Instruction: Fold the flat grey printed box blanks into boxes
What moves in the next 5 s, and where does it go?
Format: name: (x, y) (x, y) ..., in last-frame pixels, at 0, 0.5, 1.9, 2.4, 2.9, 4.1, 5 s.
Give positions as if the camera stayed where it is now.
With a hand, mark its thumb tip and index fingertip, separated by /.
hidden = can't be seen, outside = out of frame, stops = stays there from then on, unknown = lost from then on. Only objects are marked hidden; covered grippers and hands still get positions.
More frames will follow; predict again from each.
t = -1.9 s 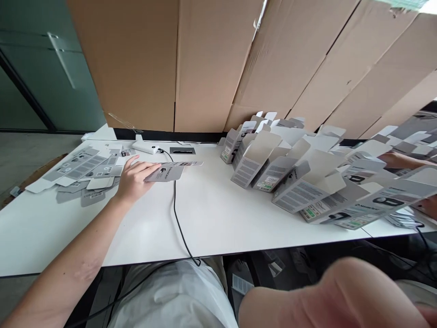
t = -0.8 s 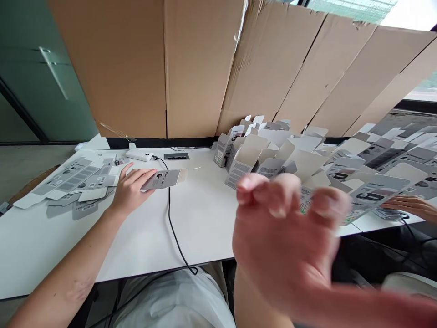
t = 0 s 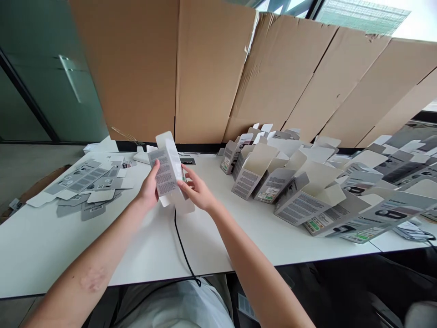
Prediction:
grey printed box blank: (167, 170) (179, 180) (168, 180) (167, 180) (167, 181) (171, 183) (174, 183)
left hand: (161, 157)/(170, 161) (175, 173)/(175, 170) (164, 172)/(167, 173) (160, 172)/(163, 173) (162, 173)/(164, 174) (167, 175)/(172, 178) (170, 176)/(173, 178)
right hand: (177, 180)/(180, 164) (195, 179)/(183, 181) (183, 196)/(181, 182) (184, 191)/(184, 183) (184, 192)/(186, 184) (179, 199)/(181, 191) (181, 194)/(189, 201)

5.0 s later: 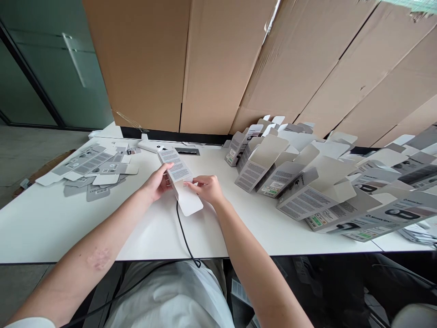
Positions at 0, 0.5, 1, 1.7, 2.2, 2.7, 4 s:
grey printed box blank: (178, 171) (178, 171) (178, 172) (181, 163) (166, 154) (186, 157) (177, 168)
left hand: (174, 164)/(176, 166) (176, 164)/(177, 167) (177, 164)/(177, 168) (184, 165)/(181, 166) (172, 156)/(170, 160) (186, 170)/(182, 178) (168, 171)/(172, 156)
right hand: (184, 182)/(192, 189) (187, 178)/(202, 190) (188, 176)/(196, 187) (199, 172)/(197, 173) (194, 169)/(196, 160) (197, 166)/(197, 170) (199, 168)/(195, 171)

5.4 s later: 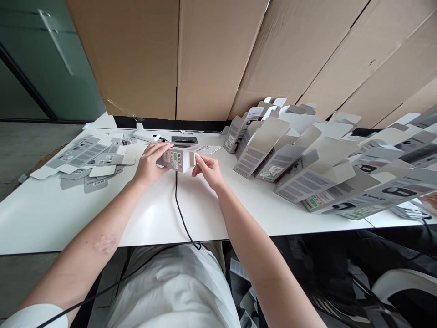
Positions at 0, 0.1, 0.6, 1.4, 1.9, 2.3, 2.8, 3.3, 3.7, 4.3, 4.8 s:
grey printed box blank: (179, 158) (179, 158) (180, 160) (180, 161) (180, 163) (178, 160) (178, 162) (173, 157) (174, 156) (166, 156) (167, 162)
left hand: (167, 161)/(174, 145) (167, 161)/(175, 145) (168, 161)/(176, 146) (170, 163)/(175, 149) (179, 167)/(178, 150) (175, 165)/(175, 150) (174, 165)/(176, 150) (166, 161)/(171, 148) (165, 161)/(171, 144) (166, 168)/(168, 141) (167, 171)/(170, 148)
right hand: (195, 155)/(192, 166) (195, 155)/(192, 168) (194, 155)/(192, 170) (193, 156)/(189, 163) (195, 154)/(190, 163) (192, 157)/(192, 161) (191, 158)/(191, 163) (189, 159)/(189, 156) (193, 156)/(190, 161) (212, 146)/(200, 145) (208, 146)/(201, 162)

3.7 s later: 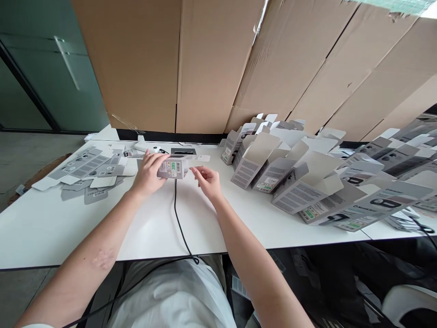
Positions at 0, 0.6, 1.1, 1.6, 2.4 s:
grey printed box blank: (173, 168) (166, 168) stops
left hand: (165, 172)/(170, 156) (165, 180)/(168, 154) stops
right hand: (191, 168)/(189, 172) (210, 159)/(198, 158) (206, 160)/(199, 174) (198, 165)/(189, 169) (186, 174)/(181, 166)

